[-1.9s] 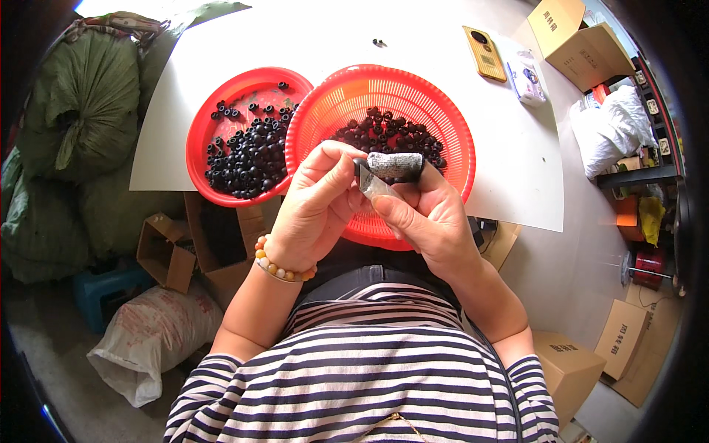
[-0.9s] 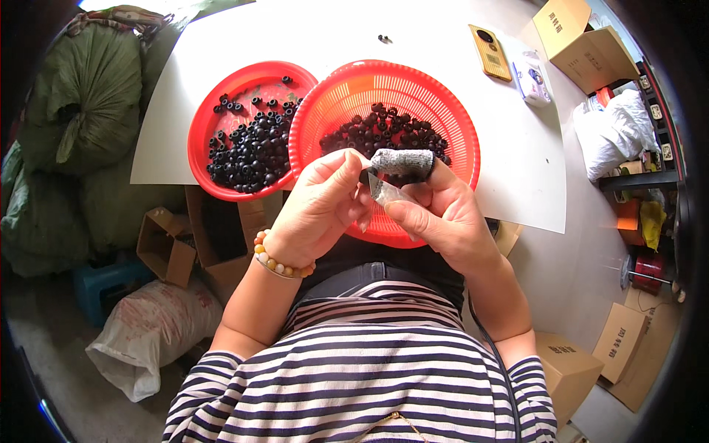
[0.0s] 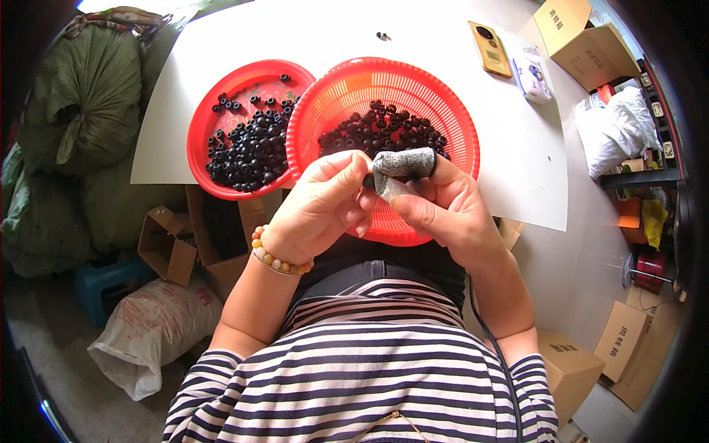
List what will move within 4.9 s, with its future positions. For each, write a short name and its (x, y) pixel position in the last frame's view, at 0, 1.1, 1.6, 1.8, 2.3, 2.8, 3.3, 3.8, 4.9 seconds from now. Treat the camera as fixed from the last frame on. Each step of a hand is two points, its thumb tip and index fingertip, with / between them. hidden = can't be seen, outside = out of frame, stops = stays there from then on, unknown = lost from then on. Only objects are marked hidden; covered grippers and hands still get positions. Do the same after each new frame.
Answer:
small metal blade: (389, 188) (416, 147) (438, 147) (452, 147) (460, 144) (455, 148) (402, 182) (378, 193) (386, 187)
small black plastic cap: hidden hidden hidden hidden hidden (393, 180) (351, 163) (360, 166) (367, 174)
left hand: (354, 153)/(374, 173) (236, 130)/(235, 128) (372, 179)/(366, 169) (402, 215)/(373, 200) (399, 229)/(370, 214) (400, 200)/(402, 182) (340, 163)/(353, 154) (344, 167)/(358, 152) (353, 169)/(360, 161)
right hand: (407, 200)/(386, 164) (416, 162)/(412, 134) (432, 158)/(431, 132) (446, 162)/(446, 133) (456, 155)/(450, 136) (452, 160)/(446, 142) (407, 199)/(396, 158) (387, 215)/(378, 166) (395, 202)/(381, 168)

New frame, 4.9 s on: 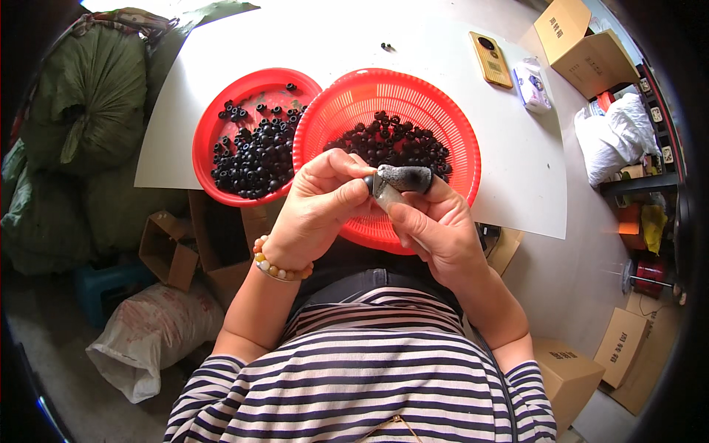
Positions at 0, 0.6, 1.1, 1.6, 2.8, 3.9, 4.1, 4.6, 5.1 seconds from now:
small metal blade: (388, 197) (382, 197) (382, 195) (383, 194) (403, 171) (385, 195) (385, 195) (391, 192) (387, 206)
small black plastic cap: (370, 184) (367, 173) (368, 171) (369, 171) (384, 191) (375, 174) (375, 174) (372, 176) (366, 181)
left hand: (357, 179)/(363, 171) (352, 170)/(359, 162) (355, 170)/(359, 160) (357, 171)/(359, 160) (375, 182)/(382, 178) (362, 174)/(368, 160) (363, 174)/(368, 160) (365, 172)/(369, 160) (344, 157)/(376, 177)
right hand: (397, 211)/(384, 178) (393, 217)/(384, 175) (394, 213)/(385, 171) (394, 213)/(385, 170) (402, 181)/(394, 137) (400, 210)/(391, 171) (400, 208)/(391, 172) (403, 203)/(388, 172) (407, 212)/(391, 170)

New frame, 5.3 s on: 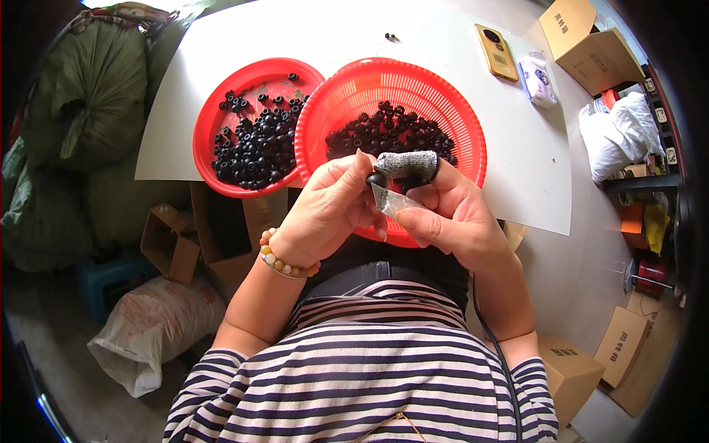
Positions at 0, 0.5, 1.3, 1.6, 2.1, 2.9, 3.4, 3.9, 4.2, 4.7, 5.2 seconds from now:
small metal blade: (391, 202) (394, 202) (409, 163) (412, 151) (430, 154) (456, 154) (451, 155) (446, 157) (412, 180) (387, 196) (389, 193)
small black plastic cap: (376, 181) (378, 182) (381, 182) (363, 169) hidden hidden hidden hidden hidden hidden hidden
small black plastic cap: hidden hidden hidden hidden hidden hidden hidden hidden (357, 161) (371, 165) (372, 166)
left hand: (352, 149)/(386, 175) (359, 148)/(396, 180) (363, 148)/(392, 182) (341, 136)/(367, 171) (234, 125)/(236, 131) (403, 203)/(399, 198) (407, 221)/(387, 216) (384, 188)/(390, 175) (344, 154)/(363, 136) (353, 159)/(363, 150) (357, 161)/(368, 151)
right hand: (411, 215)/(389, 166) (416, 216)/(392, 169) (422, 175)/(403, 143) (409, 166)/(404, 135) (426, 161)/(421, 137) (449, 163)/(447, 140) (445, 166)/(441, 143) (437, 166)/(437, 139) (426, 189)/(412, 153) (398, 215)/(395, 161) (400, 213)/(391, 165)

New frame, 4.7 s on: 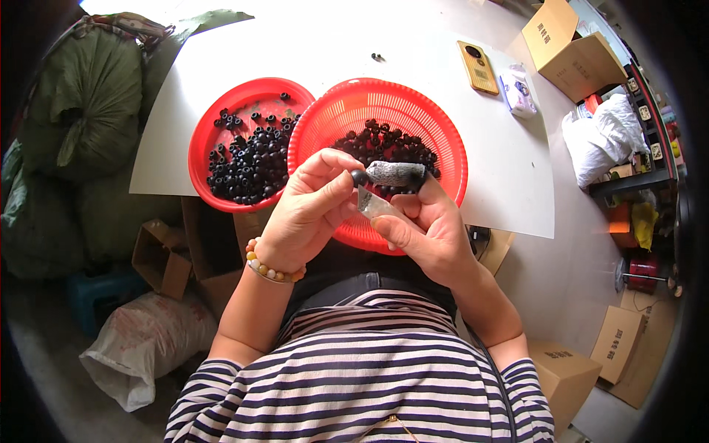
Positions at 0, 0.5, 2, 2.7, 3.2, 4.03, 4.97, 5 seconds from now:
small metal blade: (374, 206) (376, 203) (385, 164) (436, 150) (451, 158) (432, 163) (382, 195) (382, 195)
small black plastic cap: hidden hidden hidden hidden hidden (358, 155) (369, 169) (369, 170)
left hand: (343, 173)/(352, 165) (347, 175)/(357, 165) (354, 169)/(369, 169) (279, 140)/(273, 133) (403, 231)/(383, 228) (356, 158)/(367, 151) (354, 162)/(369, 158) (354, 162)/(370, 159)
right hand: (385, 223)/(381, 174) (387, 221)/(378, 178) (390, 174)/(381, 153) (432, 156)/(430, 147) (444, 165)/(445, 153) (430, 169)/(426, 149) (391, 212)/(388, 164) (390, 213)/(388, 165)

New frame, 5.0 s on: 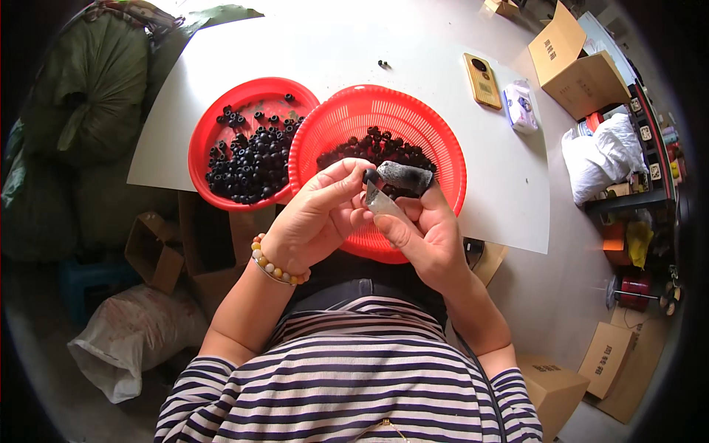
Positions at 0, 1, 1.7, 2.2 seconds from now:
small black plastic cap: (370, 177) (367, 189) (368, 190) (365, 196)
left hand: (356, 169)/(371, 167) (354, 175)/(365, 181) stops

